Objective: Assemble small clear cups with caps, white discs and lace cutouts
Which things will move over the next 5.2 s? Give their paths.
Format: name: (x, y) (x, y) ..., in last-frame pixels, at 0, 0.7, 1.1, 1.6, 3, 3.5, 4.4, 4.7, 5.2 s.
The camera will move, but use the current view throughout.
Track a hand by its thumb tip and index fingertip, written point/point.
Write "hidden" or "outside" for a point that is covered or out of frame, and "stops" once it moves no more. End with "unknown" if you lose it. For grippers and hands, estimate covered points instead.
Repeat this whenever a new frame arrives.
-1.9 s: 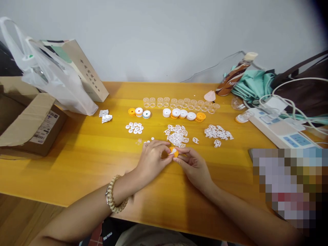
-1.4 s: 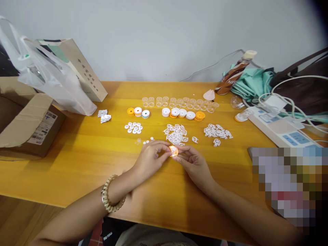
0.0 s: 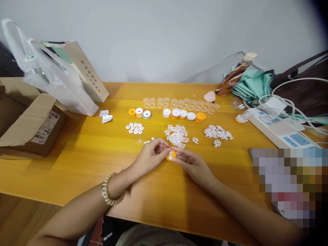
orange cap base: (171, 155) (173, 159) (172, 162) (173, 162) (172, 154) (172, 155) (172, 161) stops
left hand: (170, 149)/(169, 147) (172, 157)/(176, 156) (168, 159)/(171, 160) (168, 161)/(167, 165) (170, 150)/(170, 148) (171, 151)/(171, 149) (167, 159)/(169, 159) stops
right hand: (173, 159)/(169, 148) (172, 161)/(173, 153) (171, 163)/(170, 157) (172, 163)/(169, 156) (173, 160)/(173, 149) (172, 161)/(171, 149) (172, 164)/(167, 154) stops

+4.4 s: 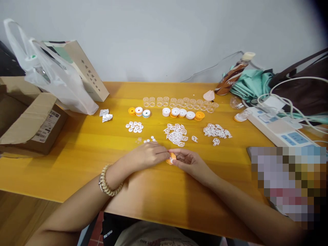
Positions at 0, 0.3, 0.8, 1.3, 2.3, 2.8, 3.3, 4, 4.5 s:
orange cap base: (171, 159) (172, 159) (172, 159) (173, 158) (171, 153) (170, 154) (171, 152) (173, 153) (173, 156)
white round disc lid: (166, 111) (166, 111) (166, 111) (166, 111) (166, 111) (167, 111) (161, 141) (170, 151) (171, 155)
left hand: (166, 157)/(168, 157) (166, 158)/(172, 158) (166, 157)/(170, 158) (167, 160)/(168, 160) (163, 143)/(165, 140) (169, 114)/(171, 103) (159, 140)/(164, 133) (167, 156)/(173, 144) (168, 159)/(176, 150)

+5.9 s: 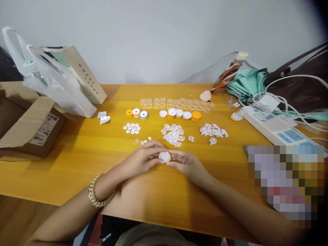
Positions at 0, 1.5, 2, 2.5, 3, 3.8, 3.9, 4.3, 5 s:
orange cap base: (168, 159) (165, 161) (167, 167) (167, 171) (168, 170) hidden hidden hidden hidden
white round disc lid: (165, 156) (165, 159) (167, 165) (167, 169) stops
white lace cutout: (213, 141) (213, 141) (213, 141) (212, 141) (212, 141) (193, 131) (189, 133) (173, 143) (171, 149)
white lace cutout: hidden hidden hidden hidden hidden hidden (175, 139) (158, 143) (167, 149)
left hand: (163, 161)/(170, 152) (164, 166)/(171, 156) (169, 172)/(172, 164) (167, 174)/(174, 167) (173, 177)/(174, 155) (188, 136)/(186, 137) (175, 138)/(177, 138) (160, 147)/(162, 140) (166, 152)/(172, 145)
right hand: (166, 164)/(162, 153) (166, 166)/(165, 152) (171, 169)/(172, 158) (195, 141)/(199, 145) (209, 141)/(212, 141) (195, 135)/(199, 127) (189, 137)/(192, 131) (175, 148)/(177, 142) (174, 153)/(174, 143)

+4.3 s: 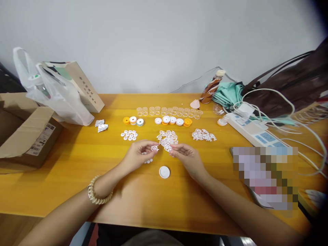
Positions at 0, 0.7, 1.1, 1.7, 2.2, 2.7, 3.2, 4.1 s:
white lace cutout: (168, 148) (166, 153) (166, 154) (166, 154) (166, 155) (166, 154) (167, 156) (174, 147)
white lace cutout: (155, 148) (163, 153) (164, 154) (165, 154) (164, 155) (165, 154) (166, 156) (173, 147)
left hand: (157, 151)/(158, 145) (162, 156)/(167, 149) (163, 157)/(169, 150) (165, 155)/(168, 150) (167, 155)/(166, 155) (166, 155)/(166, 153) (166, 158)/(166, 156) (158, 137)/(158, 137)
right hand: (170, 152)/(171, 147) (169, 156)/(168, 147) (169, 157)/(169, 147) (167, 157)/(168, 149) (167, 157)/(169, 154) (168, 157)/(169, 152) (169, 159)/(169, 157) (175, 147)/(174, 145)

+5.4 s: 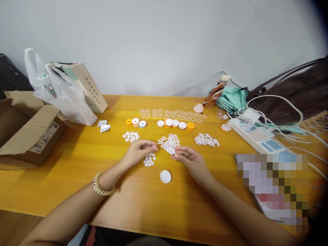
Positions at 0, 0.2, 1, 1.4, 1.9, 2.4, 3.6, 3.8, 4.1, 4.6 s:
white round disc lid: (166, 176) (166, 176) (166, 176) (166, 176) (166, 176) (165, 175) (168, 169) (168, 169) (170, 164) (169, 162)
white lace cutout: (172, 153) (170, 155) (167, 159) (167, 160) (168, 158) (164, 164) (167, 166) (167, 166) (170, 161) (168, 158)
white lace cutout: (171, 152) (169, 154) (166, 159) (166, 160) (167, 158) (164, 163) hidden hidden (169, 161) (167, 158)
white lace cutout: (155, 147) (156, 148) (165, 159) (165, 160) (167, 157) (164, 163) hidden hidden (170, 161) (168, 158)
left hand: (157, 149)/(157, 145) (158, 150)/(157, 147) (166, 162)/(169, 155) (168, 163)/(172, 159) (169, 157)/(169, 156) (165, 164)/(168, 160) (167, 169)/(169, 171) (168, 171)/(171, 169) (161, 135)/(162, 130) (163, 126)/(163, 123)
right hand: (175, 155)/(175, 150) (174, 157)/(174, 152) (171, 163)/(171, 155) (169, 162)/(172, 156) (169, 161)/(173, 156) (166, 184)/(168, 172) (166, 174)/(168, 170) (167, 174)/(168, 168) (167, 170)/(168, 162) (168, 170)/(165, 159)

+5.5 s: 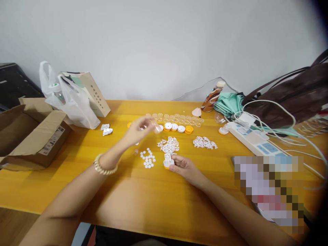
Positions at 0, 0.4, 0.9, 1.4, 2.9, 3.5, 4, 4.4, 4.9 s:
small clear plastic cup: (155, 128) (164, 152) (166, 158) (166, 161) (167, 158) (169, 156) (168, 158) stops
left hand: (153, 125)/(153, 120) (165, 156)/(167, 149) (167, 159)/(168, 153) (164, 159)/(172, 154) (166, 158)/(169, 152) (167, 158)/(167, 150) (166, 159)/(169, 150) (165, 159)/(171, 149) (167, 161)/(170, 153)
right hand: (168, 167)/(165, 162) (167, 167)/(163, 161) (167, 168)/(163, 162) (166, 169)/(161, 165) (166, 168)/(161, 160) (169, 165)/(171, 156) (170, 165)/(170, 160) (169, 164)/(169, 162) (168, 168)/(169, 159)

